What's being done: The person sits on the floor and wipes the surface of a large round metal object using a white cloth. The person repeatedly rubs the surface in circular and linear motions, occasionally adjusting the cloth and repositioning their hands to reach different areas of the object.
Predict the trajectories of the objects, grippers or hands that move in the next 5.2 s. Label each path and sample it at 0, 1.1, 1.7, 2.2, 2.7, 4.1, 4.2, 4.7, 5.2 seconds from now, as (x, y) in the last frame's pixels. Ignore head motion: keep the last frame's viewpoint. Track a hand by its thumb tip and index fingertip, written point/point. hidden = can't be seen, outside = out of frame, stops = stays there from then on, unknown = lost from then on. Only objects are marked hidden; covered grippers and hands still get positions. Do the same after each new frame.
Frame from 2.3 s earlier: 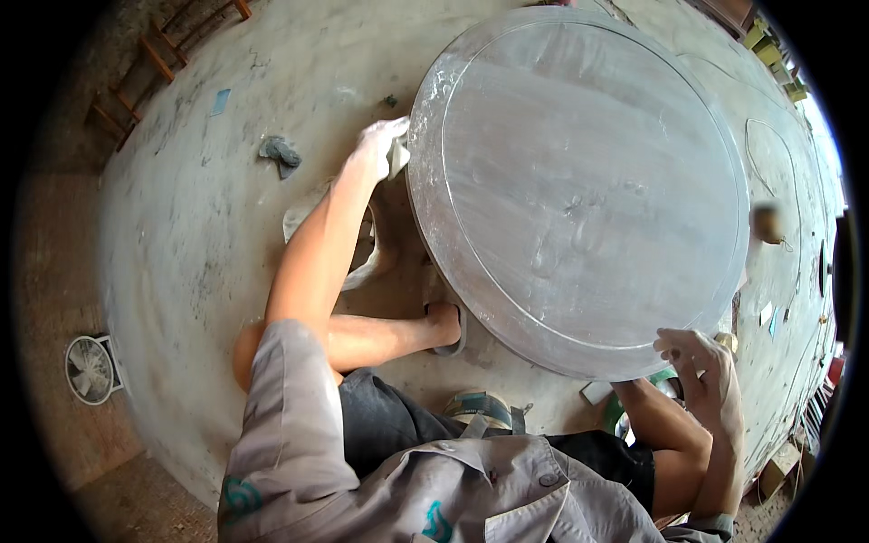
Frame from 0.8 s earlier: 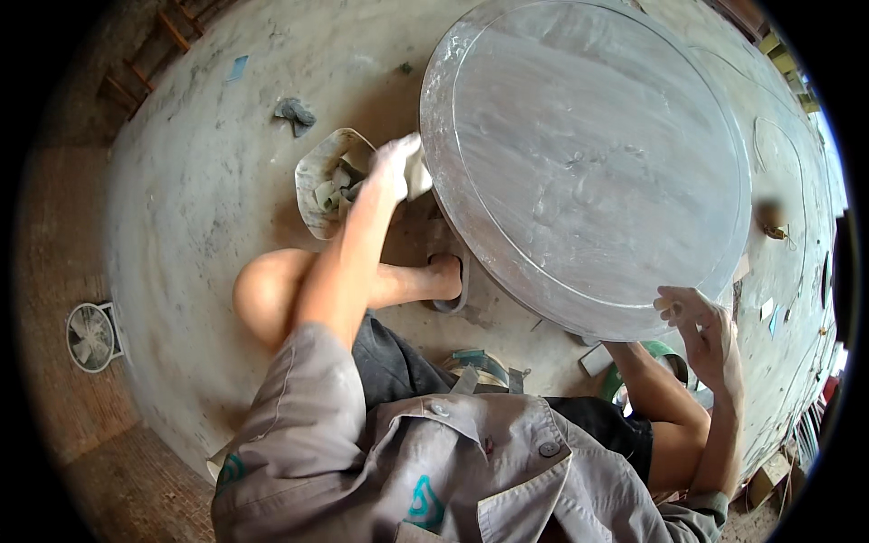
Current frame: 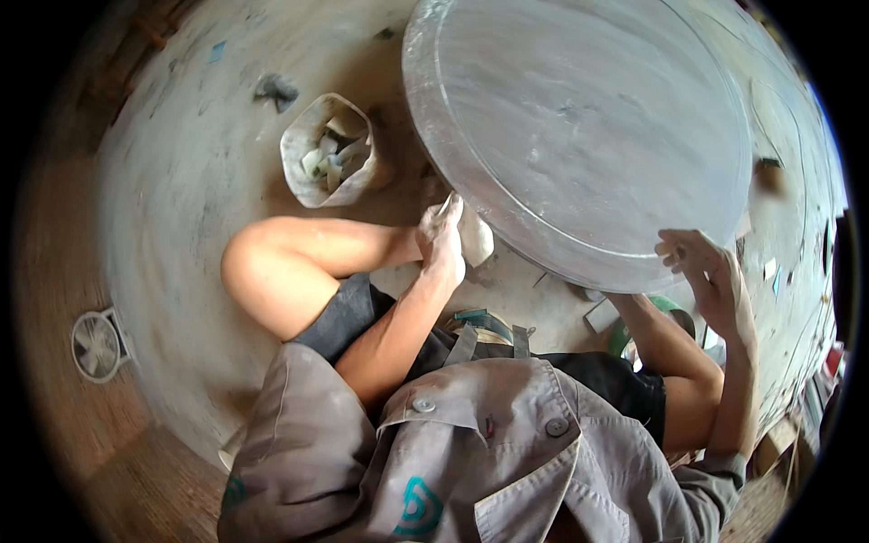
folded white sandpaper sheet: (474, 236) (634, 291) (676, 256) (681, 236) (698, 214) (719, 216) (711, 229) (725, 186) (721, 189)
left hand: (456, 197)/(457, 202) (620, 282)/(608, 279) (517, 69)/(514, 46) (511, 61)/(510, 40) (506, 59)/(503, 36) (515, 61)/(514, 38) stops
right hand: (681, 256)/(664, 236) (649, 295)/(628, 281) (669, 275)/(690, 250) (673, 253)/(694, 227) (687, 226)/(701, 210) (708, 239)/(718, 215) (704, 248)/(712, 226) (722, 190)/(730, 178) (717, 198)/(723, 184)

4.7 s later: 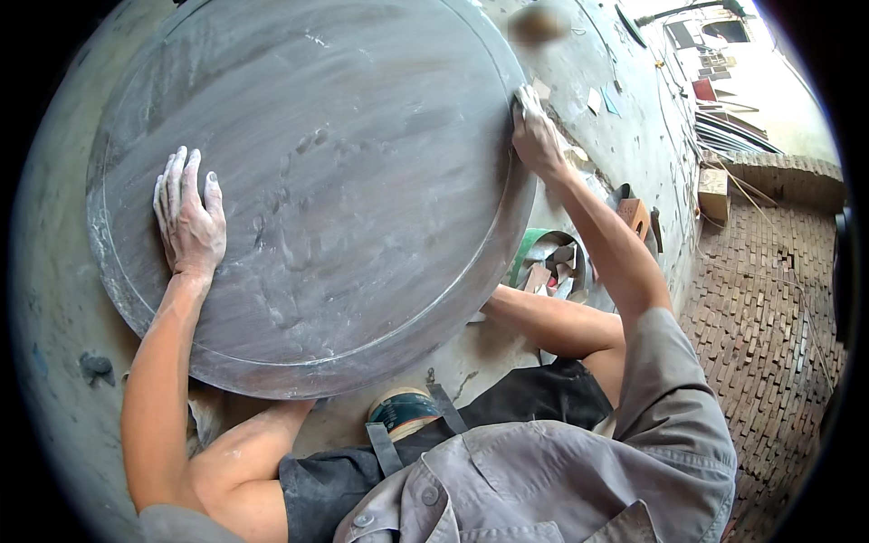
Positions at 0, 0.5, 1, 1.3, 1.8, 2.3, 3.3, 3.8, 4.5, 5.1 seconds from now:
folded white sandpaper sheet: (517, 109) (514, 117) (513, 131) (515, 142) (523, 130) (509, 94) (517, 125) (514, 140) (508, 155) (495, 255)
right hand: (516, 116)/(518, 96) (515, 130)/(513, 109) (514, 146)/(511, 122) (515, 152)/(513, 125) (524, 145)/(522, 118) (514, 114)/(506, 85) (523, 146)/(516, 114) (519, 165)/(513, 131) (510, 178)/(507, 149) (495, 269)/(493, 232)

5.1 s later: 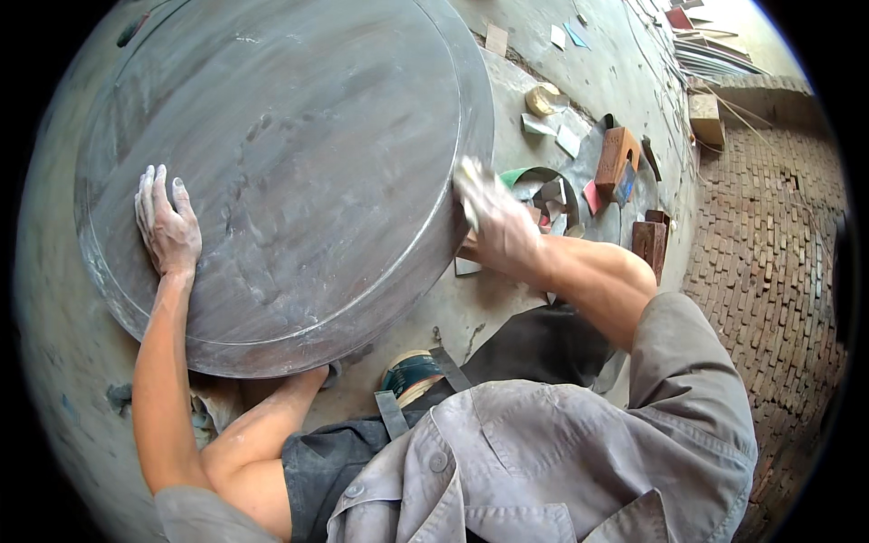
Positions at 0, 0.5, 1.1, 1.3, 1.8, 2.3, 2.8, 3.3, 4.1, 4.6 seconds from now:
folded white sandpaper sheet: (468, 197) (463, 169) (450, 212) (458, 176) (471, 153) (482, 124) (445, 219) (435, 255) (393, 148) (317, 296)
right hand: (472, 210)/(461, 173) (462, 184)/(462, 151) (451, 231)/(450, 190) (455, 202)/(452, 166) (471, 171)/(469, 136) (479, 142)/(478, 113) (451, 237)/(446, 200) (446, 264)/(432, 230) (401, 177)/(383, 131) (329, 324)/(300, 283)

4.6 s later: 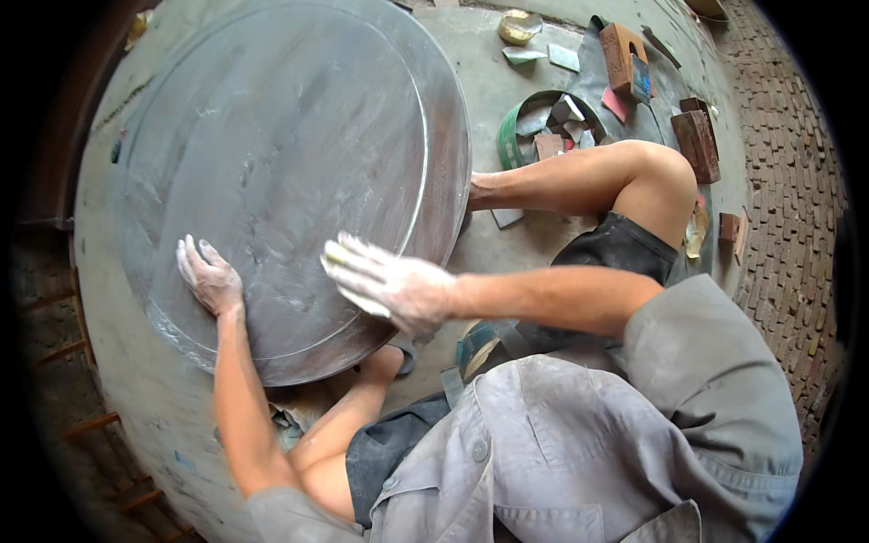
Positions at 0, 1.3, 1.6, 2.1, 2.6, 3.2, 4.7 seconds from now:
folded white sandpaper sheet: (356, 285) (487, 191) (478, 202) (469, 194) (488, 198) (439, 160) (460, 206)
left hand: (203, 242)/(186, 235) (464, 191)/(475, 189) (468, 205)/(456, 193) (439, 178)/(449, 172) (523, 227)/(470, 151) (429, 177)/(424, 118) (463, 210)/(453, 167)
right hand: (375, 308)/(336, 278) (516, 197)/(492, 183) (494, 180)/(484, 172) (490, 174)/(475, 165) (485, 178)/(511, 202) (482, 140)/(475, 146) (450, 172)/(446, 146)

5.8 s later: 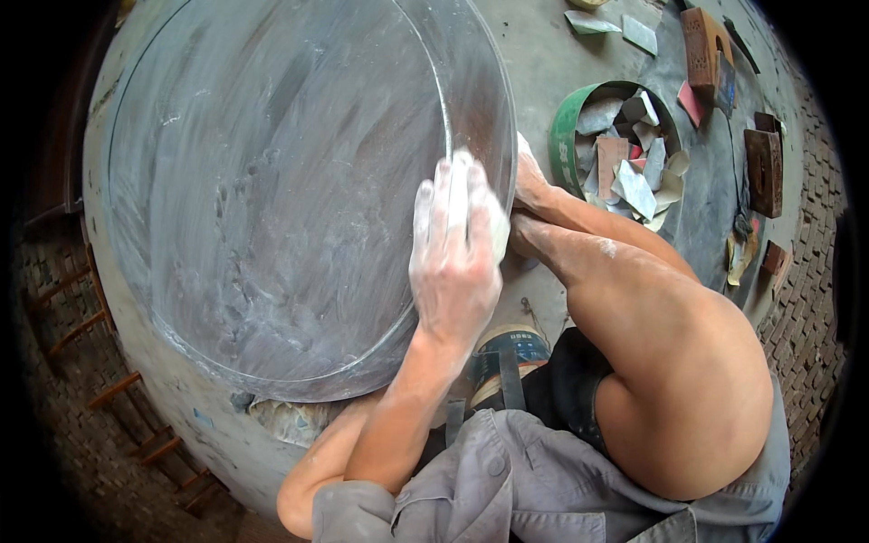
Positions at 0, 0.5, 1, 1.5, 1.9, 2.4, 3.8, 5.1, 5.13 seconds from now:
folded white sandpaper sheet: (486, 213) (493, 204) (491, 240) (479, 231) (481, 270) (485, 209) (487, 247) (485, 238) (485, 271)
left hand: (481, 227)/(475, 168) (486, 215)/(480, 153) (490, 238)/(480, 183) (485, 235)/(469, 184) (480, 259)/(469, 211) (473, 231)/(475, 165) (493, 243)/(478, 196) (495, 250)/(475, 214) (489, 273)/(470, 238)
right hand: (481, 167)/(474, 129) (481, 167)/(476, 130) (485, 159)/(482, 120) (480, 169)/(475, 131) (481, 161)/(477, 123) (474, 168)/(467, 130) (492, 170)/(478, 137) (510, 178)/(493, 156) (512, 173)/(496, 151)

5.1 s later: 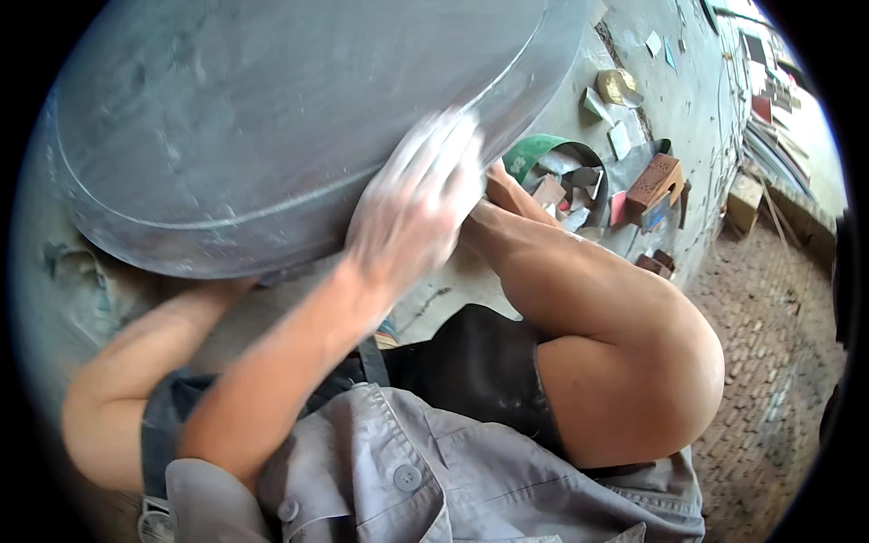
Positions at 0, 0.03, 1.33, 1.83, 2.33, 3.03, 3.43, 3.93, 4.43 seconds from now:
folded white sandpaper sheet: (462, 166) (442, 194) (365, 299) (381, 300) (395, 293) (448, 199) (422, 202) (436, 176) (328, 246)
left hand: (462, 181)/(470, 139) (443, 199)/(452, 155) (369, 320)/(369, 289) (369, 314)/(359, 303) (370, 314)/(353, 305) (119, 130)/(109, 95) (115, 129)/(109, 94) unknown
right hand: (458, 154)/(457, 128) (462, 152)/(462, 127) (421, 189)/(440, 129) (400, 310)/(404, 297) (417, 293)/(396, 297) (450, 200)/(458, 146) (437, 212)/(419, 159) (438, 203)/(433, 142) (370, 243)/(334, 196)

